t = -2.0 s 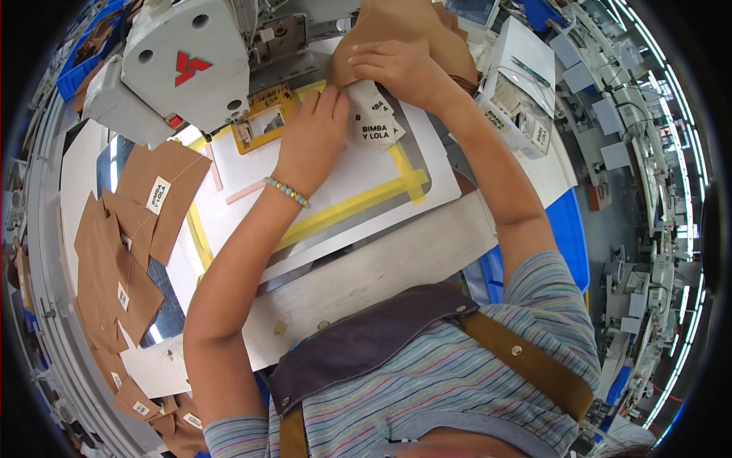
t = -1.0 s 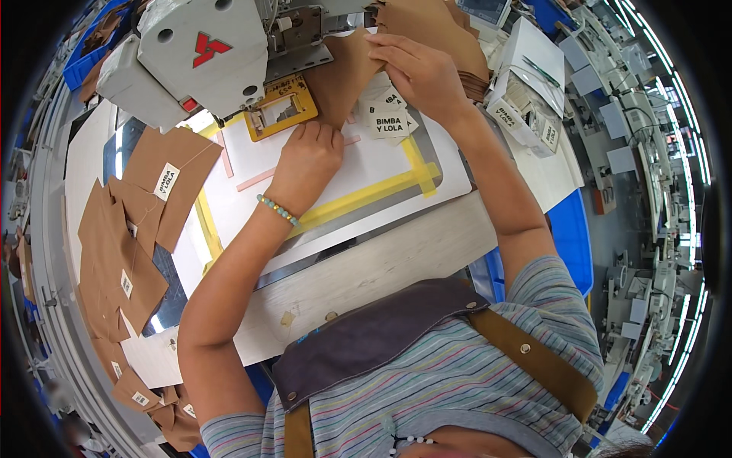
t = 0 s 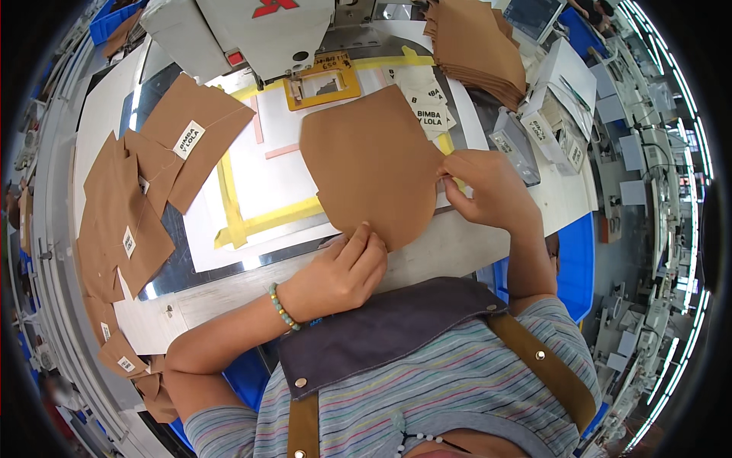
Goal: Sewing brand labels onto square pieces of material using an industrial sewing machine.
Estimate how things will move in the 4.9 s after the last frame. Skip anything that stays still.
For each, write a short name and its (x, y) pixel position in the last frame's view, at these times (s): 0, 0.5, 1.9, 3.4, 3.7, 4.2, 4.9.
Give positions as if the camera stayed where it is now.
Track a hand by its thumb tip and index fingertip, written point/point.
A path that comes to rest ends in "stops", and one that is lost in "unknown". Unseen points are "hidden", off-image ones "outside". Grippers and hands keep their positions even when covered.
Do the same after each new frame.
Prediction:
brown fabric piece: (372, 166) (340, 137) (322, 110) (322, 108) (334, 108) stops
left hand: (362, 258)/(371, 242) (295, 214)/(302, 194) (276, 183)/(275, 146) (276, 192)/(273, 149) (280, 185)/(275, 138) (277, 189)/(272, 146) (267, 190)/(266, 150)
right hand: (451, 182)/(446, 175) (419, 180)/(409, 172) (380, 168)/(375, 130) (385, 157)/(385, 119) (382, 153)/(384, 112) (381, 154)/(381, 116) (497, 96)/(498, 80)

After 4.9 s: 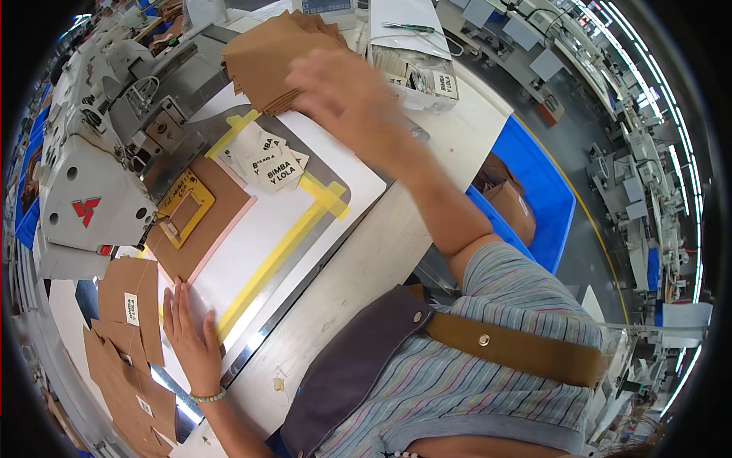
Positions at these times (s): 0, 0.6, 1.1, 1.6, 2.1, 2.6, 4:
white BIMBA Y LOLA label: (281, 173) (281, 173) (276, 165) (190, 211) stops
left hand: (206, 314)/(183, 286) (204, 314)/(183, 286) (199, 315)/(177, 289) (186, 261)/(181, 259) (201, 255)/(183, 229) (195, 251)/(179, 228) (194, 248)/(179, 225)
right hand: (301, 110)/(294, 95) (302, 139)/(293, 130) (272, 157)/(274, 149) (188, 205)/(189, 204) (185, 198)/(185, 195) stops

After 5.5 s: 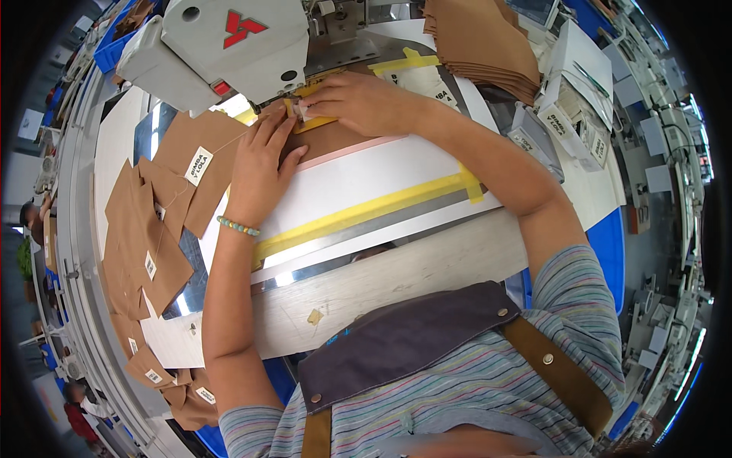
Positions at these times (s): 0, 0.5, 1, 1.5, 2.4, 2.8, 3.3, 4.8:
white BIMBA Y LOLA label: (305, 110) (312, 108) (318, 104) (316, 107) (316, 93) stops
left hand: (297, 148)/(290, 115) (298, 149)/(291, 117) (417, 256)/(439, 237) (491, 435)/(548, 410) (473, 405)/(507, 387) (288, 150)/(287, 123) (298, 145)/(297, 117) (246, 149)/(239, 119)
right hand: (338, 113)/(308, 111) (339, 113)/(310, 112) (343, 108)/(313, 114) (339, 108)/(314, 116) (368, 79)/(341, 80) (413, 35)/(399, 31) (414, 42)/(402, 40) (408, 49)/(391, 40)

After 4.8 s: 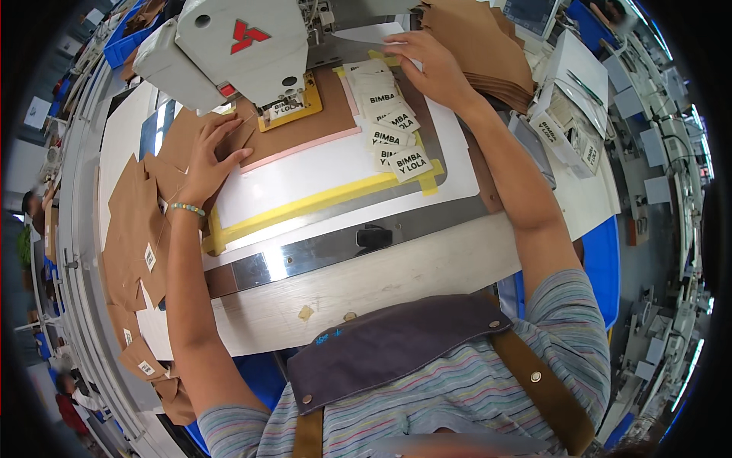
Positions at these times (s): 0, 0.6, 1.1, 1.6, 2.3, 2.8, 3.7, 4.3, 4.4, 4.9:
brown fabric piece: (300, 121) (300, 121) (314, 132) (232, 157) (196, 208) stops
white BIMBA Y LOLA label: (285, 106) (285, 106) (306, 113) (218, 172) (197, 208) stops
brown fabric piece: (478, 42) (478, 42) (478, 42) (478, 42) (478, 42) (478, 42) (478, 42) (478, 42) (464, 34) (468, 33)
brown fabric piece with label: (183, 149) (183, 149) (183, 149) (171, 176) (121, 282) (145, 283) stops
bunch of labelled brown pieces: (140, 238) (140, 238) (140, 238) (140, 238) (118, 318) (132, 334) (147, 335) stops
left hand: (245, 150)/(239, 121) (272, 160)/(266, 123) (275, 139)/(264, 128) (197, 205)/(194, 208) (160, 267)/(154, 249) (145, 319)/(138, 333) (302, 160)/(303, 148) (292, 162)/(292, 156) stops
right hand: (401, 58)/(385, 49) (389, 105)/(388, 67) (343, 134)/(351, 112) (358, 89)/(369, 90) (499, 54)/(498, 48) (506, 64)/(504, 56) (477, 71)/(476, 57) (476, 68)/(476, 60) (470, 69)/(469, 61) (474, 70)/(471, 66)

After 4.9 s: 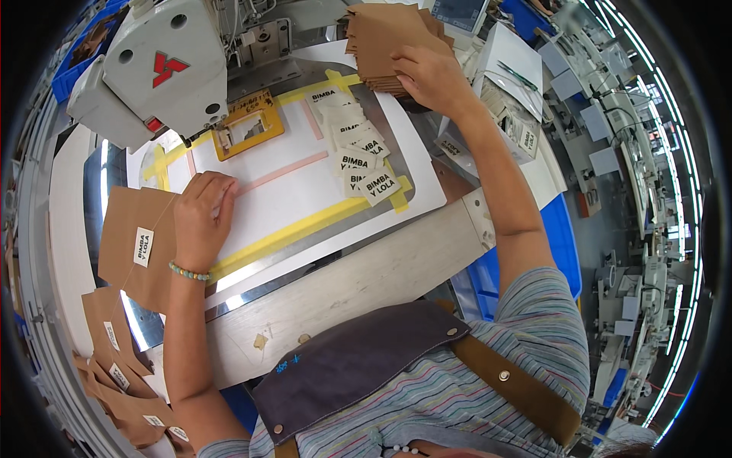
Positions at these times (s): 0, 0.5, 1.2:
brown fabric piece: (391, 37) (392, 21) (356, 45)
left hand: (229, 190)/(229, 185) (232, 187)/(231, 183) (331, 121)/(329, 96)
right hand: (402, 74)/(399, 70) (416, 35)/(414, 28) (354, 101)/(341, 94)

